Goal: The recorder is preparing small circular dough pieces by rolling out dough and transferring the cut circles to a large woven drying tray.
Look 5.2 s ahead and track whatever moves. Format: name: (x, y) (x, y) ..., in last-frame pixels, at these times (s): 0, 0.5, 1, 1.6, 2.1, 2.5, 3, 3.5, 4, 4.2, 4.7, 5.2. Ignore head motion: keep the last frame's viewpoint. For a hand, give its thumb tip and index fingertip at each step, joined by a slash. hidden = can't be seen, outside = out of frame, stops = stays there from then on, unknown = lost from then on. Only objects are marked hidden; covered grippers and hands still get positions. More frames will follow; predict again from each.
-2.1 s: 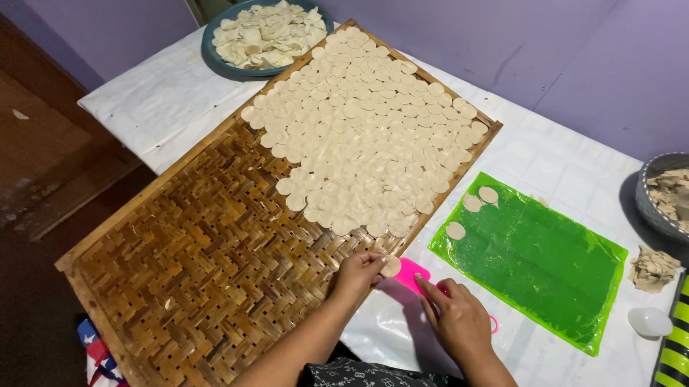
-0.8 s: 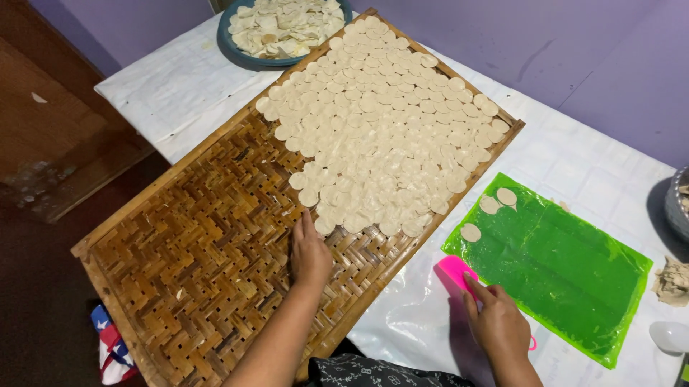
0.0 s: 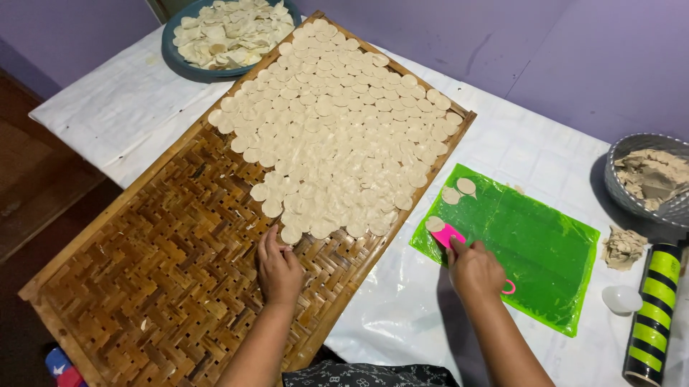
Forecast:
pink plastic spatula: (466, 254) (412, 271) (401, 278) (415, 283) (419, 285) (499, 247) (503, 214) (483, 219) (402, 268) (398, 272) (404, 278) (408, 281)
small dough circle: (435, 224) (368, 250) (350, 258) (280, 229) (274, 222) stops
small dough circle: (466, 186) (466, 186) (466, 186) (466, 186) (466, 186) (466, 186) (466, 186) (454, 190) (355, 252) (345, 252) (279, 236) (260, 221)
left hand: (287, 249)/(274, 226) (334, 238)/(351, 241) (348, 252)/(350, 250) (274, 231)/(278, 224) (266, 233)/(261, 211) (305, 249)/(301, 226) (337, 262)/(338, 244) (345, 255)/(349, 242) (346, 246)/(352, 246) (341, 248)/(343, 246) (279, 236)/(279, 232) (254, 219)/(254, 214)
right hand: (449, 252)/(453, 243) (406, 281)/(399, 259) (389, 290)/(383, 269) (405, 294)/(402, 274) (412, 293)/(408, 274) (479, 241)/(484, 232) (485, 211)/(490, 209) (469, 220)/(471, 207) (393, 279)/(384, 259) (387, 282)/(381, 264) (397, 287)/(392, 269) (403, 290)/(398, 272)

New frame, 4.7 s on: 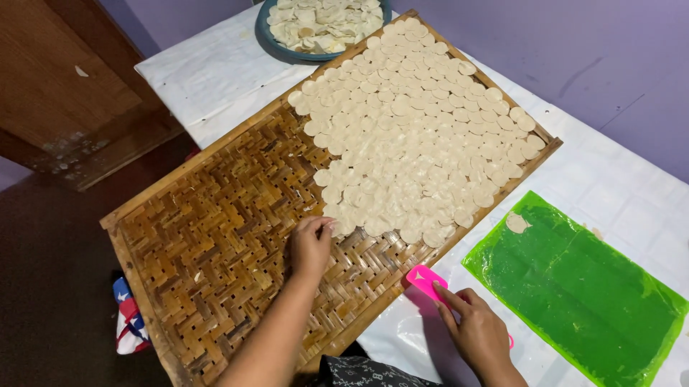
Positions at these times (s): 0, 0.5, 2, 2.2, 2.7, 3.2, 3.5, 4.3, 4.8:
pink plastic spatula: (449, 300) (453, 304) (511, 271) (493, 284) (533, 258) (487, 279) (476, 287) (463, 286) (465, 295)
small dough circle: (334, 227) (318, 208) (317, 215) stops
torn dough circle: (517, 223) (517, 223) (517, 223) (517, 223) (514, 222) (460, 242) (446, 250) (423, 255) (360, 233)
left hand: (332, 227)/(333, 223) (311, 204)/(312, 200) (397, 248)/(406, 245) (408, 253)/(419, 255) (398, 265)/(409, 262) (413, 263)/(417, 259) (427, 274)/(428, 272) (418, 263)/(417, 262) (354, 235)/(353, 232)
right hand: (440, 308)/(439, 288) (446, 312)/(443, 292) (502, 274)/(506, 256) (485, 283)/(488, 266) (520, 252)/(526, 243) (476, 279)/(481, 263) (462, 289)/(468, 270) (446, 293)/(449, 271) (451, 300)/(455, 282)

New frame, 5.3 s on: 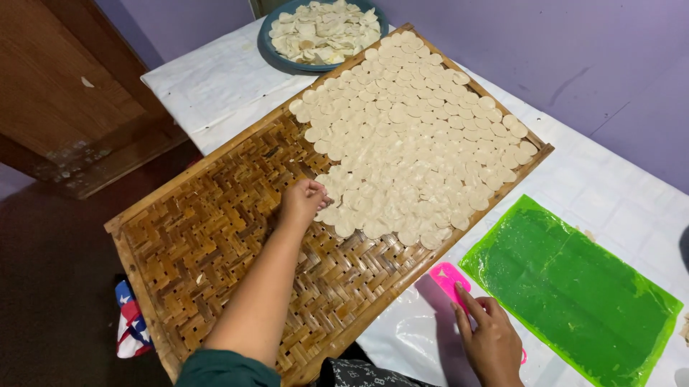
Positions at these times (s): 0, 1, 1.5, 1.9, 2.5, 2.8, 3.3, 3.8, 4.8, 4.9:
pink plastic spatula: (469, 305) (477, 311) (521, 346) outside outside outside outside outside outside outside
lump of beige dough: (686, 330) (686, 330) (686, 330) (686, 330) (686, 330) outside (597, 293) hidden hidden hidden
left hand: (321, 191)/(321, 190) (305, 202)/(305, 202) (367, 211)/(366, 196) (477, 296)/(484, 275) (480, 289)/(474, 260) (478, 290)/(472, 262) (481, 280)/(478, 256) (618, 324)/(621, 283) (621, 306)/(618, 269) (624, 307)/(621, 269)
right hand: (455, 308)/(460, 290) (463, 315)/(466, 293) (514, 340)/(522, 323) outside (675, 342)/outside (683, 330)/outside (581, 326)/(598, 302) outside outside outside

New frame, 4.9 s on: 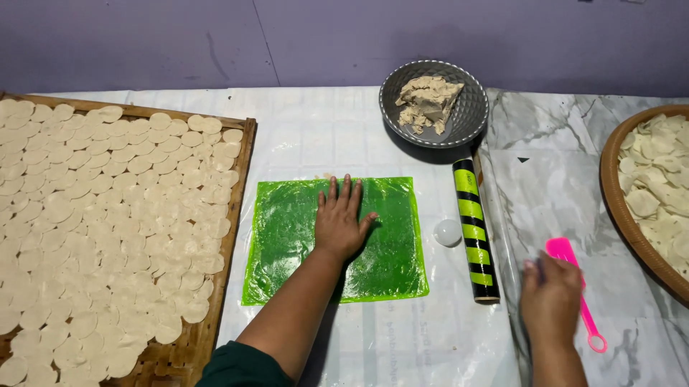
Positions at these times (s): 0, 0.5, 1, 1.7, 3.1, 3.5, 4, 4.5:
green and black striped rolling pin: (474, 229) (462, 225) (344, 208) (338, 233) (334, 236) (336, 256) (410, 220) (345, 232)
lump of beige dough: hidden (338, 222) (338, 222) (338, 222) (338, 222) (338, 222) (346, 236) (337, 246)
left hand: (373, 209)/(356, 179) (283, 206)/(263, 177) (313, 183)/(302, 159) (309, 233)/(300, 211) (306, 225)/(298, 203) (291, 233)/(290, 216) (336, 198)/(340, 184) (311, 225)/(309, 203)
right hand: (523, 267)/(537, 255) (462, 271)/(485, 238) (359, 187)/(370, 171) (360, 241)/(377, 205) (353, 222)/(371, 193) (374, 277)/(377, 245) (423, 266)/(440, 242) (386, 249)/(382, 216)

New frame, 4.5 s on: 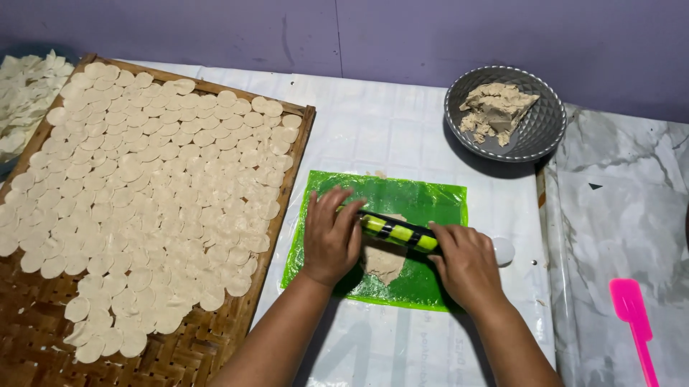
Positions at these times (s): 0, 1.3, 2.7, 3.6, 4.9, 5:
green and black striped rolling pin: (397, 233) (374, 219) (379, 241) (383, 271) (383, 263) (383, 270)
left hand: (362, 221)/(363, 199) (345, 196)/(338, 172) (346, 234)/(343, 212) (350, 236)/(343, 209) (352, 233)/(346, 201) (351, 244)/(345, 213)
right hand: (433, 257)/(434, 223) (394, 201)/(414, 177) (398, 248)/(425, 216) (410, 241)/(424, 216) (407, 233)/(424, 210) (407, 242)/(423, 218)

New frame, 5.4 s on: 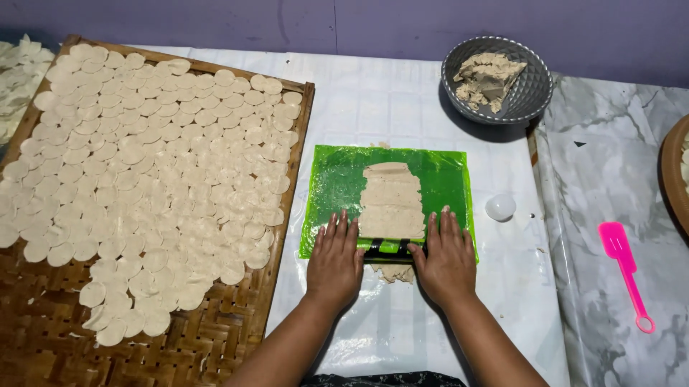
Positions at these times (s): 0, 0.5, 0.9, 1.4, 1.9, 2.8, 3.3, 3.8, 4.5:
green and black striped rolling pin: (390, 249) (382, 224) (379, 212) (383, 242) (387, 269) (384, 234) (385, 194) (384, 218) (390, 191)
left hand: (360, 248)/(351, 217) (355, 195)/(348, 176) (355, 173)/(342, 151) (357, 228)/(349, 207) (347, 288)/(350, 259) (356, 228)/(346, 202) (355, 154)/(343, 130) (354, 208)/(346, 181) (362, 160)/(352, 140)
right hand: (410, 244)/(435, 213) (400, 194)/(414, 171) (395, 170)/(413, 148) (401, 222)/(418, 197) (413, 281)/(432, 247) (409, 232)/(432, 205) (410, 147)/(425, 127) (411, 207)/(424, 181) (411, 163)/(423, 143)

